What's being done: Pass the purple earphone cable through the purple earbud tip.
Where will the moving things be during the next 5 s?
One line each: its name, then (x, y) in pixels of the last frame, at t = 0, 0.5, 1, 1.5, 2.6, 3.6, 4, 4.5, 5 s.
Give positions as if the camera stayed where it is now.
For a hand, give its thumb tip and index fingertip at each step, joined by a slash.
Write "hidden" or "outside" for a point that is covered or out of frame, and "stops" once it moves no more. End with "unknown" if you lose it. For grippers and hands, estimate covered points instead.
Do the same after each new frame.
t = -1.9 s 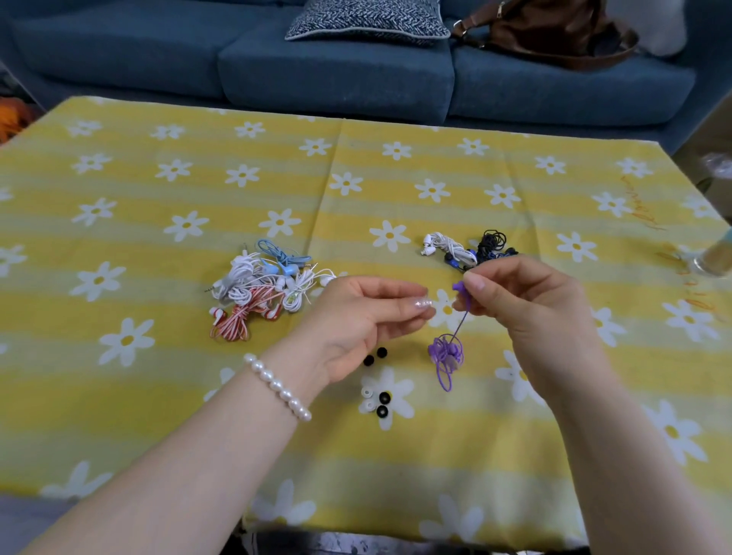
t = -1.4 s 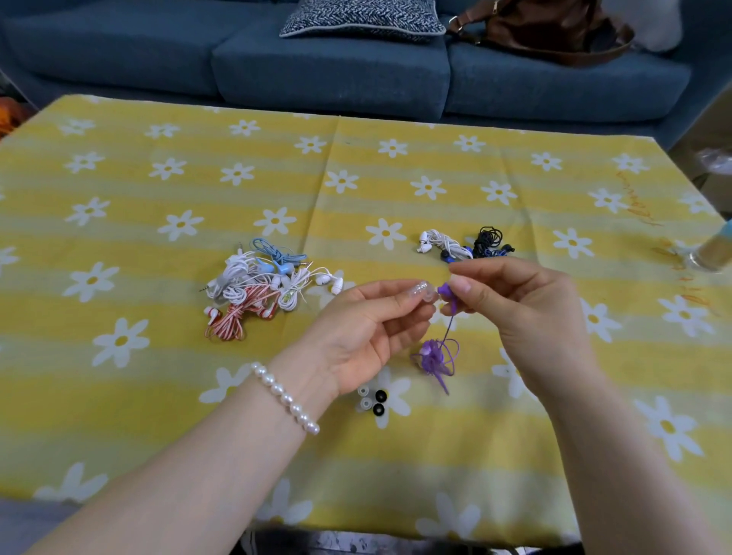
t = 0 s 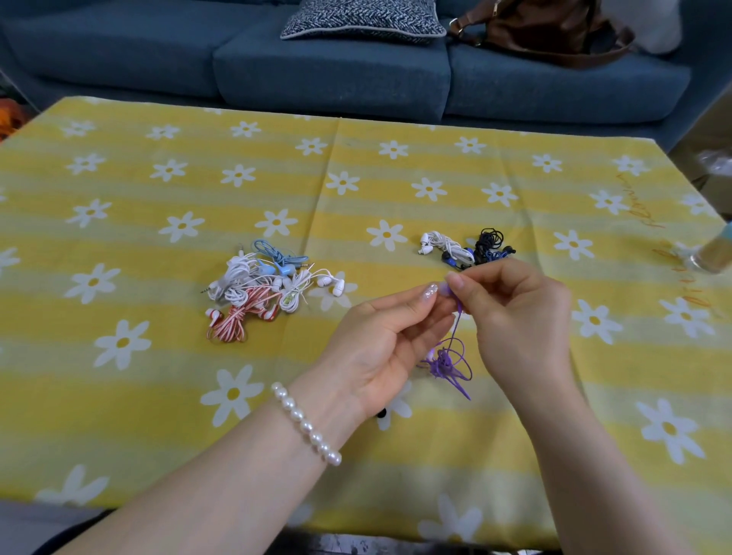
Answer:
purple earphones: (447, 360) (450, 356) (443, 359) (436, 367) (440, 363) (434, 361) (454, 336) (366, 251) (344, 270)
translucent earbud tip: (443, 289) (439, 286) (442, 289) (438, 291) (444, 285) (447, 286) (496, 246) hidden hidden
left hand: (441, 297)/(457, 293) (437, 294)/(450, 288) (439, 301)/(456, 296) (441, 300)/(451, 297) (440, 282)/(460, 291) (448, 290)/(457, 290) (478, 359)/(472, 321) (376, 253)/(371, 252) (343, 265)/(332, 233)
right hand: (448, 272)/(450, 282) (444, 278)/(445, 281) (446, 270)/(450, 281) (444, 275)/(446, 278) (453, 262)/(457, 271) (448, 267)/(452, 276) (520, 249)/(510, 252) (440, 265)/(432, 260) (457, 276)/(459, 251)

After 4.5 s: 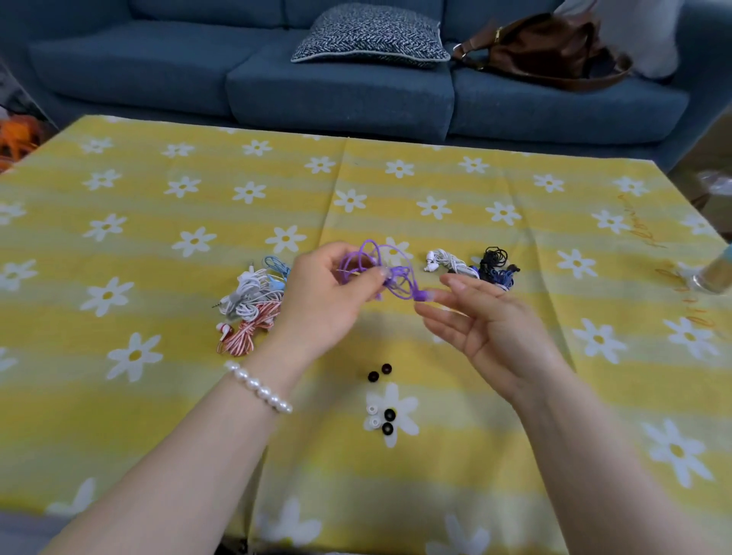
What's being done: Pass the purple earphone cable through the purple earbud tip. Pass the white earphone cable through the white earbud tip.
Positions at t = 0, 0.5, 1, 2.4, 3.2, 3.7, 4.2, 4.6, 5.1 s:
purple earphones: (377, 272) (352, 288) (360, 291) stops
white earphones: (452, 263) (452, 263) (454, 241) (443, 358) (465, 356) (467, 357) (467, 354) (457, 352) (459, 351)
white earbud tip: (372, 410) (372, 410) (372, 410) (372, 410) (372, 410) (374, 408) (405, 354) (416, 322) (416, 328)
left hand: (385, 272)/(381, 272) (352, 283)/(342, 251) (388, 313)/(390, 302) (425, 361)/(430, 322) (412, 335)/(411, 324) (349, 392)/(381, 400) (404, 358)/(407, 355) (409, 332)/(427, 324) (411, 336)/(427, 324)
right hand: (448, 285)/(439, 279) (463, 294)/(465, 270) (468, 270)/(468, 253) (430, 336)/(426, 323) (433, 331)/(443, 319) (438, 329)/(446, 315) (438, 328)/(446, 314) (437, 335)/(437, 317) (431, 335)/(436, 316)

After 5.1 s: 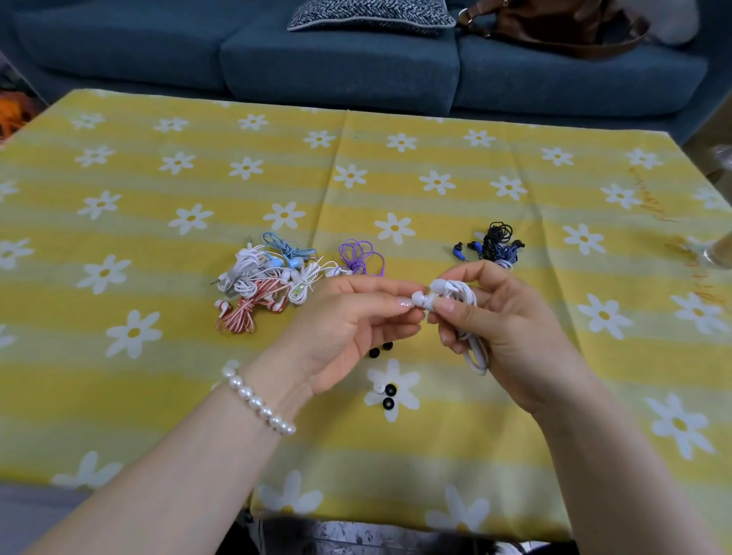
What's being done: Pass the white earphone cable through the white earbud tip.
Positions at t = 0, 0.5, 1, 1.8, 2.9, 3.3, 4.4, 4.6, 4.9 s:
white earphones: (462, 315) (464, 312) (464, 311) (466, 302) (462, 329) (494, 320) (461, 336) stops
white earbud tip: (417, 299) (417, 294) (420, 296) (433, 301) (429, 305) (459, 298) (426, 332) (427, 327) (435, 326)
white earbud tip: (379, 387) (379, 387) (379, 387) (379, 387) (379, 387) (377, 388) (419, 299) (425, 297) (425, 295)
left hand: (412, 309)/(429, 296) (411, 298)/(418, 286) (417, 300)/(429, 294) (423, 311)/(439, 297) (436, 316)/(445, 305) (376, 390)/(383, 373) (423, 308)/(427, 303) (424, 309)/(433, 302) (419, 296)/(436, 292)
right hand: (433, 307)/(438, 288) (428, 306)/(441, 282) (430, 301)/(444, 282) (431, 297)/(452, 277) (450, 272)/(445, 289) (481, 265)/(473, 275) (440, 289)/(441, 301) (430, 293)/(436, 300) (441, 286)/(438, 293)

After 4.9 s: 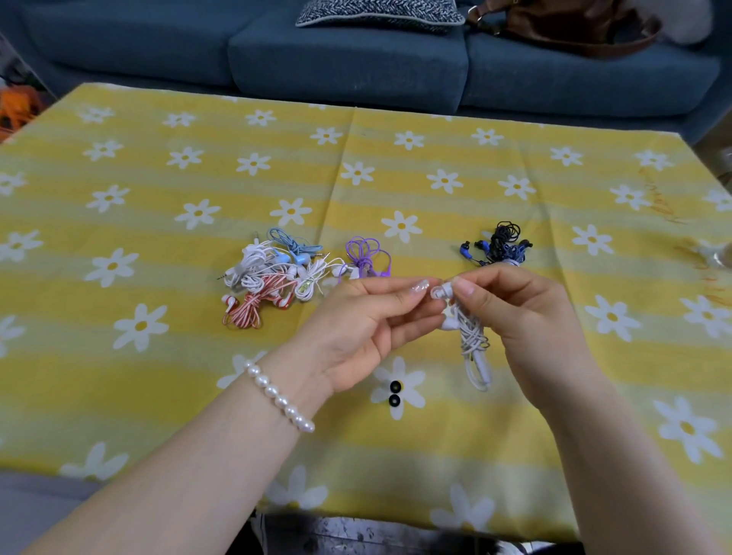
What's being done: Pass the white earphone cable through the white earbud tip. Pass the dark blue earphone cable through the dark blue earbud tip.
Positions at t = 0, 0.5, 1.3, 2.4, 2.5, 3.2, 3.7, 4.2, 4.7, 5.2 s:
white earphones: (470, 332) (466, 328) (468, 336) (440, 303) (436, 290) (344, 271) (345, 275) (346, 282) stops
dark blue earphones: (503, 253) (503, 253) (503, 253) (503, 253) (503, 253) (503, 253) (495, 263) (503, 263) (491, 288) (452, 352)
black earphones: (507, 232) (507, 232) (507, 232) (507, 232) (507, 232) (507, 232) (480, 264) stops
white earbud tip: (445, 324) (441, 321) (445, 327) (429, 286) (428, 279) hidden hidden hidden hidden hidden
white earbud tip: (437, 292) (437, 294) (442, 295) (446, 275) (446, 267) hidden hidden hidden hidden hidden
left hand: (428, 294)/(444, 290) (426, 299)/(437, 285) (428, 303)/(440, 289) (464, 333)/(460, 315) (435, 313)/(433, 302) (338, 272)/(328, 253) (390, 275)/(388, 261) (456, 321)/(452, 274) (443, 296)/(468, 283) (453, 327)/(464, 313)
right hand: (450, 284)/(448, 291) (449, 282)/(448, 291) (447, 291)/(441, 297) (455, 282)/(457, 273) (455, 283)/(458, 268) (477, 295)/(484, 265) (516, 241)/(501, 253) (513, 266)/(507, 253) (505, 293)/(497, 271) (465, 291)/(452, 301)

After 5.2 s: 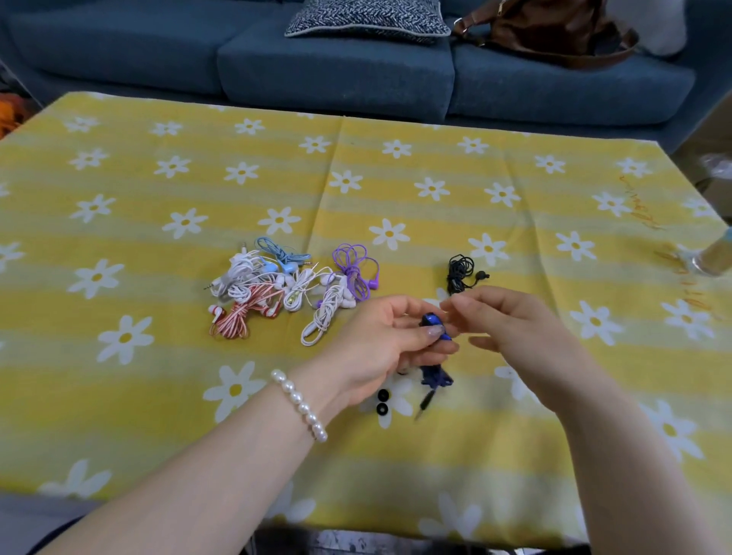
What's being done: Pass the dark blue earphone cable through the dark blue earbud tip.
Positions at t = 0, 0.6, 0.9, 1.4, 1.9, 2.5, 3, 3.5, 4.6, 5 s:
dark blue earphones: (433, 362) (455, 359) (476, 360) (477, 365) (459, 340) (467, 335) (460, 334) (450, 333) (434, 340) (432, 343)
black earbud tip: (381, 350) (381, 350) (381, 350) (384, 347) (431, 294) (433, 290) (430, 290) (424, 285) stops
left hand: (439, 335)/(449, 321) (420, 325)/(419, 287) (377, 341)/(376, 331) (387, 342)/(389, 337) (422, 305)/(432, 292) (427, 302)/(439, 293) (424, 298)/(428, 284) (420, 300)/(419, 283) (422, 290)/(421, 280) (424, 290)/(426, 289)
right hand: (450, 299)/(438, 309) (435, 306)/(438, 314) (443, 308)/(449, 319) (439, 315)/(447, 328) (456, 284)/(450, 295) (451, 280)/(441, 283) (441, 279)/(437, 283) (432, 277)/(430, 285) (436, 279)/(432, 291) (431, 281)/(429, 300)

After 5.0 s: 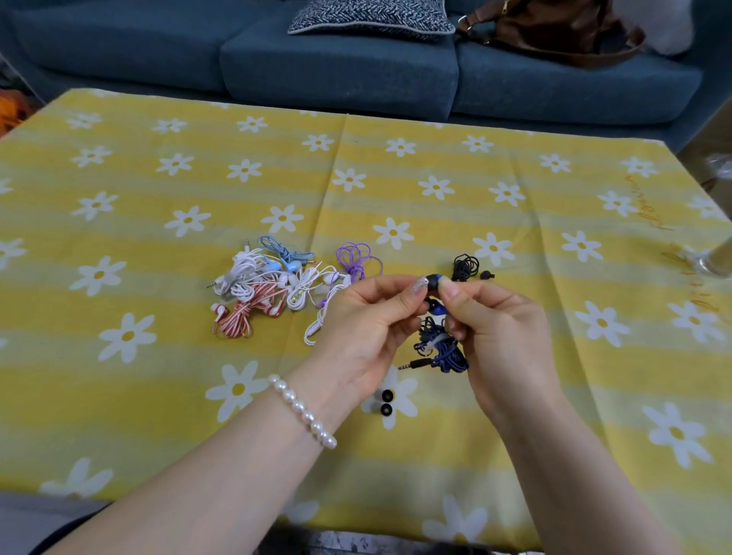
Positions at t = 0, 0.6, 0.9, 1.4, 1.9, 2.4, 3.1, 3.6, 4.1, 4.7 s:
dark blue earphones: (440, 344) (443, 346) (443, 349) (448, 356) (451, 352) (454, 332) stops
black earbud tip: hidden hidden (372, 358) (391, 337) (409, 316) (427, 295) (432, 293) (427, 296) stops
left hand: (431, 290)/(433, 289) (429, 289)/(434, 285) (389, 253)/(410, 276) (383, 357)/(379, 343) (384, 342)/(386, 342) (421, 306)/(433, 291) (428, 301)/(439, 296) (426, 297)/(436, 294) stops
right hand: (437, 281)/(436, 300) (437, 282)/(433, 294) (446, 287)/(441, 286) (441, 292)/(450, 283) (453, 300)/(450, 275) (464, 295)/(462, 258) (446, 294)/(459, 262) (434, 295)/(450, 269) (431, 296)/(445, 276) (433, 294)/(438, 281)

